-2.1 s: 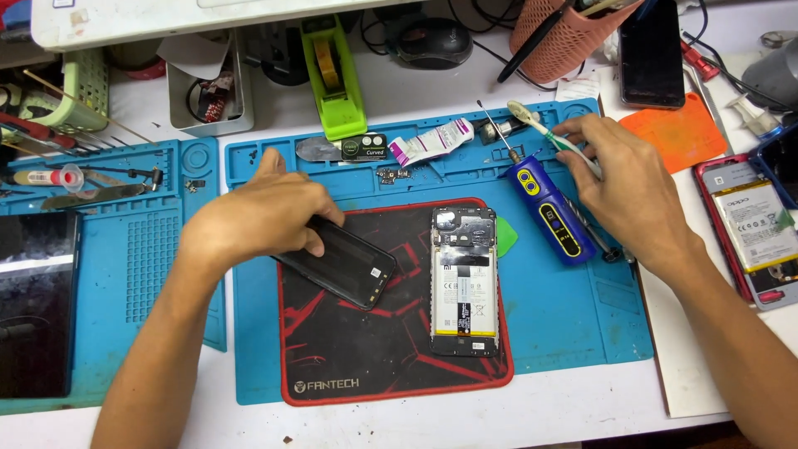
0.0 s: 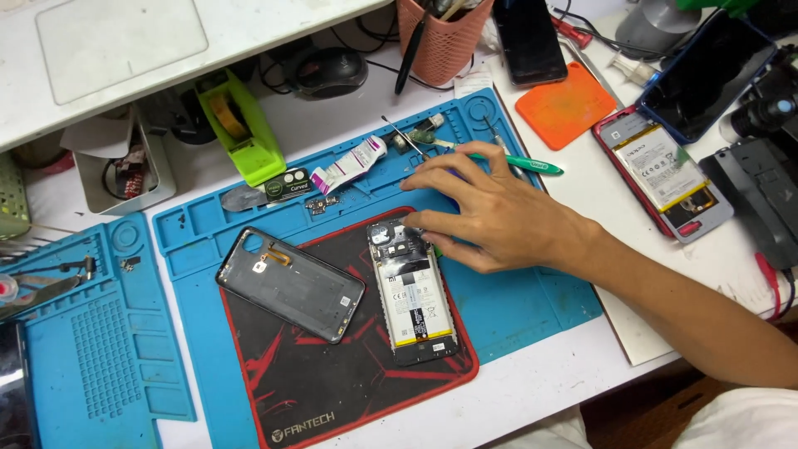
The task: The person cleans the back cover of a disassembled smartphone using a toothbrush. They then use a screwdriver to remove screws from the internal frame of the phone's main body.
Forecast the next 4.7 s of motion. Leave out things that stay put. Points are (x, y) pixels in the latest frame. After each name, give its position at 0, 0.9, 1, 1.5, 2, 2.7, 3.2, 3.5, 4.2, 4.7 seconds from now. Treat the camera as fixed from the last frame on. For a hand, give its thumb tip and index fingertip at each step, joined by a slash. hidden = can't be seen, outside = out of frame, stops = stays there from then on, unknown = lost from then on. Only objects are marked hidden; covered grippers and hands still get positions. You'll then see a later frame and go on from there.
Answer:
green and white toothbrush: (501, 158) (501, 158) (501, 158) (465, 146) (474, 150) (461, 158) stops
opened phone body with white battery: (413, 289) (413, 289) (413, 289) (413, 289) (413, 289) (416, 287) (411, 298) (412, 296) (393, 266) (407, 281)
silver precision screwdriver: (514, 208) (514, 208) (514, 208) (514, 208) (514, 208) (512, 183) (500, 161) (503, 144) (453, 158) (394, 175)
right hand: (424, 235)/(414, 222) (416, 237)/(410, 220) (417, 236)/(409, 221) (452, 170)/(437, 160) (509, 173)/(512, 179) (511, 199)/(499, 178) (494, 176)/(508, 159) (490, 158)/(503, 143) (455, 166)/(441, 152) (371, 204)/(364, 153)

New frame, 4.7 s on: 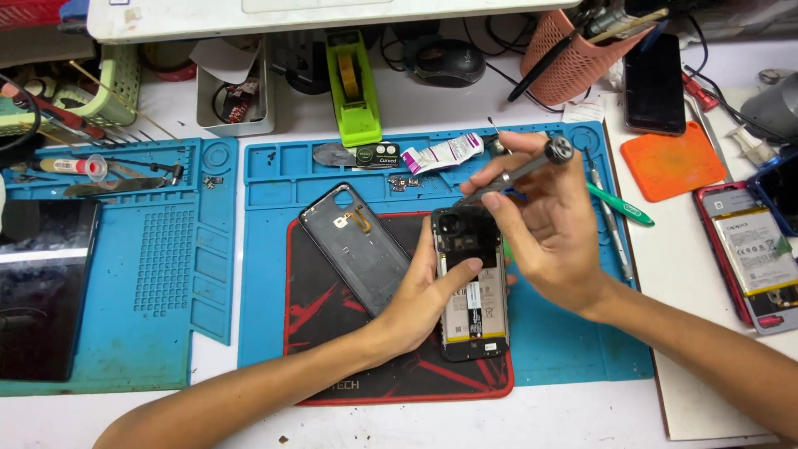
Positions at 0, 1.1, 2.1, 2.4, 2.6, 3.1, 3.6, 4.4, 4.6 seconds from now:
dark phone back cover: (359, 247) (358, 234) (414, 245) (412, 243) (428, 221) (611, 156) (627, 165) (648, 173) (648, 173)
opened phone body with white battery: (471, 283) (489, 362) (493, 371) (491, 382) (488, 379) (442, 249) (430, 234) (434, 241) (434, 242)
silver precision screwdriver: (514, 176) (429, 231) (530, 220) (461, 266) (483, 259) (650, 210) (641, 211) (481, 137) (461, 110)
blue and yellow electric rotary tool: (563, 220) (563, 220) (563, 220) (563, 220) (563, 220) (563, 220) (563, 220) (477, 128) (462, 114)
left hand: (481, 260)/(467, 214) (505, 352)/(531, 309) (510, 369)/(534, 329) (508, 384)/(544, 320) (505, 379)/(539, 331) (448, 233)/(449, 198) (436, 212)/(427, 185) (443, 220)/(439, 190) (443, 222)/(438, 188)
right hand: (488, 196)/(504, 145) (412, 250)/(432, 235) (499, 235)/(516, 193) (439, 298)/(446, 228) (459, 279)/(475, 216) (599, 219)/(648, 185) (588, 220)/(639, 191) (483, 144)/(490, 110) (481, 119)/(473, 92)

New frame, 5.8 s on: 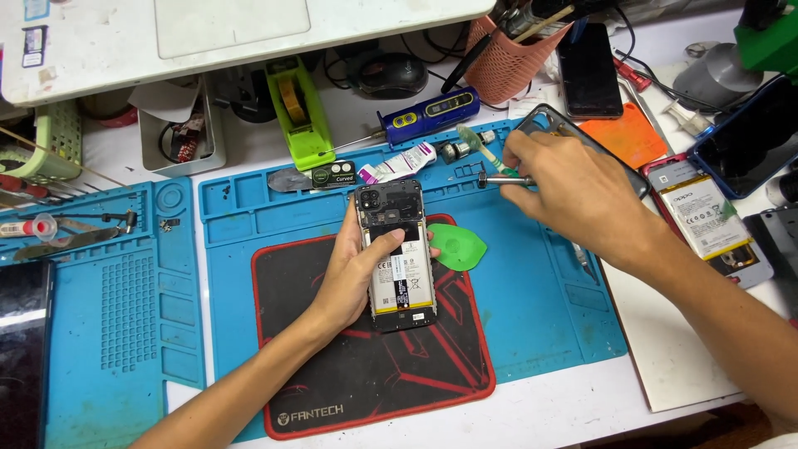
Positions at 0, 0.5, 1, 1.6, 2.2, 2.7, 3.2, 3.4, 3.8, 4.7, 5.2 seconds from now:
green and white toothbrush: (509, 171) (640, 38) outside hidden hidden hidden hidden hidden hidden hidden hidden
opened phone body with white battery: (395, 256) (398, 255) (398, 259) (400, 258) (402, 261) (403, 262) (405, 267) (404, 270) (405, 274) (408, 271) (404, 263)
silver precision screwdriver: (514, 181) (733, 53) (667, 17) (635, 91) (505, 178) (442, 222) (432, 205) (441, 209) (438, 199) (439, 213) (432, 197)
left hand: (402, 235)/(394, 202) (402, 234)/(395, 196) (403, 234)/(395, 199) (406, 234)/(398, 191) (412, 236)/(411, 200) (414, 241)/(414, 205) (420, 240)/(421, 212) (421, 245)/(420, 211) (424, 254)/(422, 220) (419, 250)/(416, 218) (419, 243)/(415, 211)
right hand: (514, 187)/(510, 156) (705, 11)/(718, 9) outside (615, 85)/(615, 75) (490, 200)/(509, 158) (438, 231)/(475, 205) (431, 219)/(454, 187) (426, 229)/(466, 186) (425, 224)/(462, 165) (424, 233)/(458, 193) (424, 222)/(461, 154)

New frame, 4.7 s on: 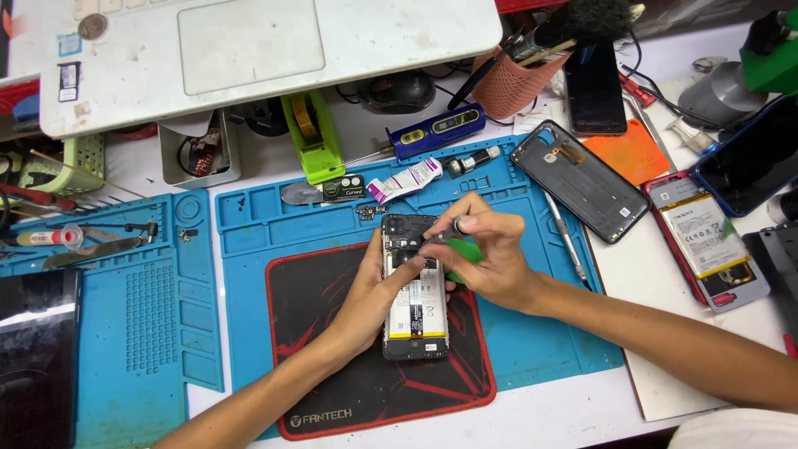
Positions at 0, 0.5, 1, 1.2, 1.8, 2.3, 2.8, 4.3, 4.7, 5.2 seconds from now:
opened phone body with white battery: (414, 287) (411, 280) (409, 276) (406, 274) (394, 268) (399, 268) (401, 272) (403, 278) stops
silver precision screwdriver: (444, 234) (438, 218) (511, 176) (484, 177) (474, 181) (485, 179) (514, 165) (467, 237) stops
left hand: (425, 268)/(422, 236) (425, 262)/(421, 230) (418, 256)/(413, 227) (412, 252)/(407, 225) (398, 248)/(391, 223) (404, 249)/(399, 221) (408, 253)/(404, 223) (416, 259)/(413, 229) (414, 258)/(410, 231) (410, 253)/(407, 226)
right hand: (430, 252)/(463, 218) (430, 241)/(465, 180) (489, 189)/(490, 167) (477, 190)/(471, 168) (467, 188)/(460, 173) (477, 189)/(469, 173) (497, 175)/(500, 156) (442, 253)/(475, 225) (458, 247)/(502, 226) (453, 250)/(499, 223)

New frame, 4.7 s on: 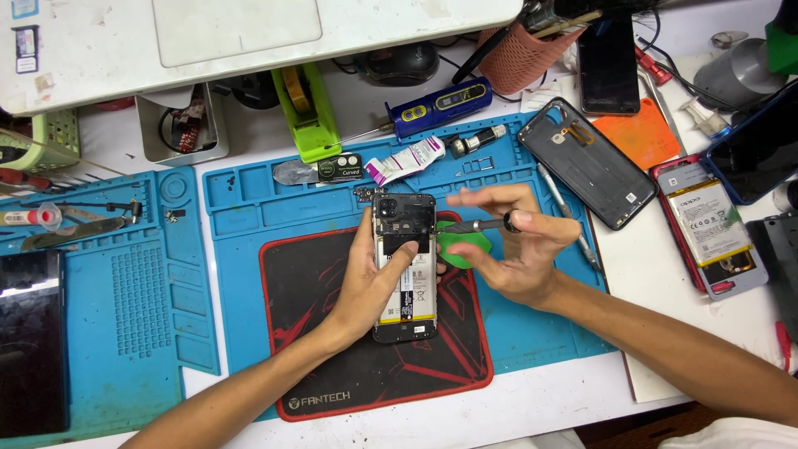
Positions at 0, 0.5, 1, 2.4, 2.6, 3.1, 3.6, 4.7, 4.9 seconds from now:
silver precision screwdriver: (476, 226) (475, 221) (475, 212) (501, 145) (504, 143) (510, 148) (480, 230) (461, 230) (459, 240)
left hand: (415, 245)/(412, 215) (411, 239)/(408, 211) (416, 244)/(411, 216) (409, 242)/(405, 215) (410, 244)/(405, 214) (411, 243)/(407, 215) (418, 247)/(416, 211) (429, 257)/(433, 218) (430, 260)/(434, 220)
right hand: (462, 235)/(512, 217) (456, 237)/(508, 212) (457, 231)/(509, 192) (492, 156)/(492, 134) (494, 158)/(493, 135) (498, 160)/(498, 138) (465, 234)/(526, 205) (465, 235)/(487, 222) (467, 244)/(505, 232)

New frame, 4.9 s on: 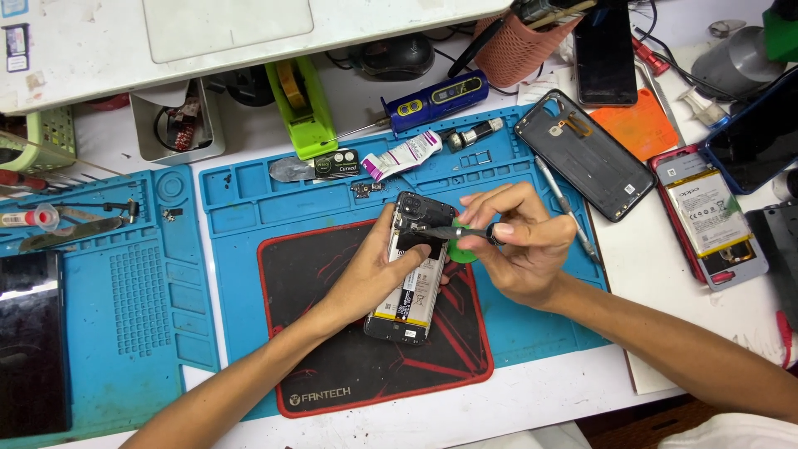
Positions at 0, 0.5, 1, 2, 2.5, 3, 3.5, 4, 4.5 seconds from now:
opened phone body with white battery: (410, 268) (404, 259) (396, 256) stops
silver precision screwdriver: (456, 233) (472, 219) (471, 223) (453, 217) (457, 182) (452, 191) (447, 200) (442, 210) (439, 211)
left hand: (428, 255)/(431, 215) (405, 226)/(419, 179) (378, 205)/(434, 226) (371, 211)/(386, 164) (364, 205)/(388, 162) (366, 200)/(418, 186) (364, 208)/(432, 213) (369, 217)/(424, 247) (370, 217)/(423, 248)
right hand: (464, 237)/(502, 224) (482, 202)/(504, 199) (478, 240)/(478, 212) (435, 243)/(447, 199) (456, 196)/(470, 187) (474, 177)/(465, 177) (461, 184)/(426, 160) (429, 222)/(424, 204) (428, 222)/(422, 206)

